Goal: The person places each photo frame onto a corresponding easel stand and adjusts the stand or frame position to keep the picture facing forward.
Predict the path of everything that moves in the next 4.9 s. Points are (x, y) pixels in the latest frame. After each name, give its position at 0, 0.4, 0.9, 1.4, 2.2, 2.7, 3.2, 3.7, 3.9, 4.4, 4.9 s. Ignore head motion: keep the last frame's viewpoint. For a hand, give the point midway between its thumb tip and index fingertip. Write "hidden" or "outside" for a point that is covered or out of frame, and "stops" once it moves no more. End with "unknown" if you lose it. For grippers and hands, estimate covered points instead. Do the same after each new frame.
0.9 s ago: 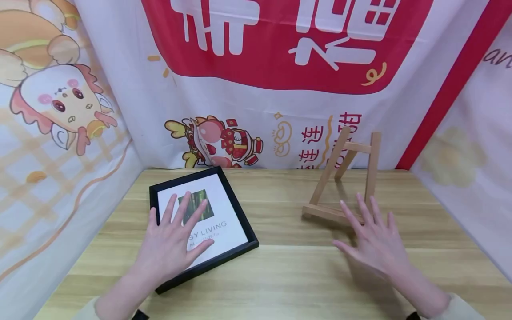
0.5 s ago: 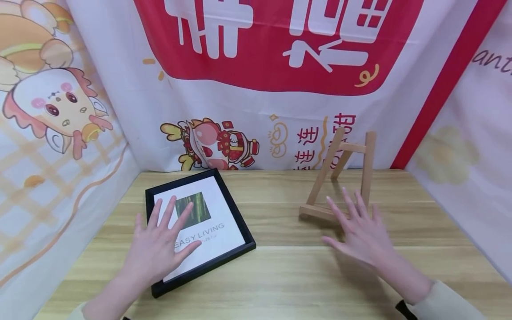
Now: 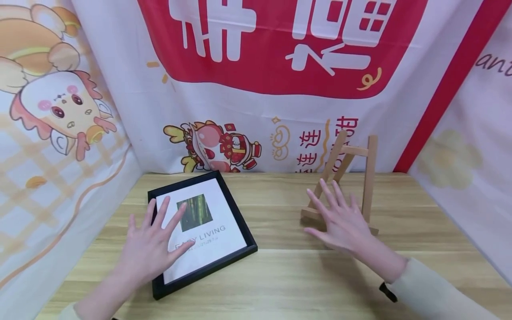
black photo frame with EASY LIVING print: (200, 231) (200, 231) (200, 231) (200, 231) (200, 231) (200, 231) (200, 230) (201, 229) (200, 226) (204, 210) (213, 194)
left hand: (188, 223) (181, 219) (170, 222) (160, 225) (148, 234) (151, 240) (153, 241) (152, 240) (153, 238) (157, 225) (163, 213)
right hand: (302, 210) (286, 203) (265, 197) (244, 199) (234, 210) (235, 215) (234, 217) (235, 216) (235, 213) (242, 197) (256, 188)

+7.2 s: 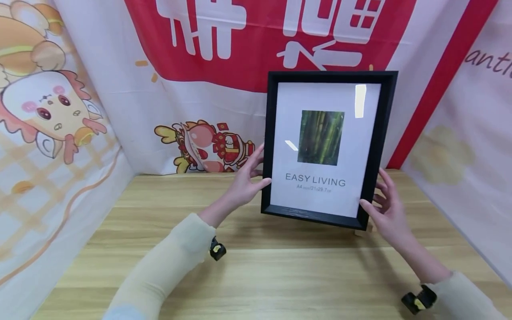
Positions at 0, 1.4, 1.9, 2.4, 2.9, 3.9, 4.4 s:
black photo frame with EASY LIVING print: (325, 150) (354, 153) (354, 153) (353, 154) (354, 154) (343, 153) (328, 153)
small wooden easel stand: (358, 231) (358, 231) (358, 231) (358, 231) (358, 231) (333, 220) (317, 222)
left hand: (265, 160) (294, 158) (295, 158) (291, 168) (289, 193) (285, 195) (272, 198)
right hand: (365, 184) (390, 185) (389, 186) (391, 191) (379, 211) (368, 210) (354, 208)

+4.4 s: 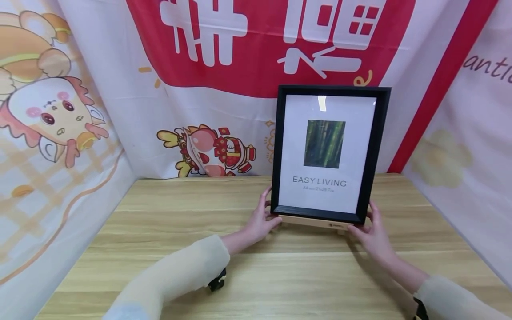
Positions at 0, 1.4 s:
black photo frame with EASY LIVING print: (328, 156) (279, 154)
small wooden easel stand: (315, 223) (278, 222)
left hand: (273, 201) (236, 206)
right hand: (354, 211) (315, 205)

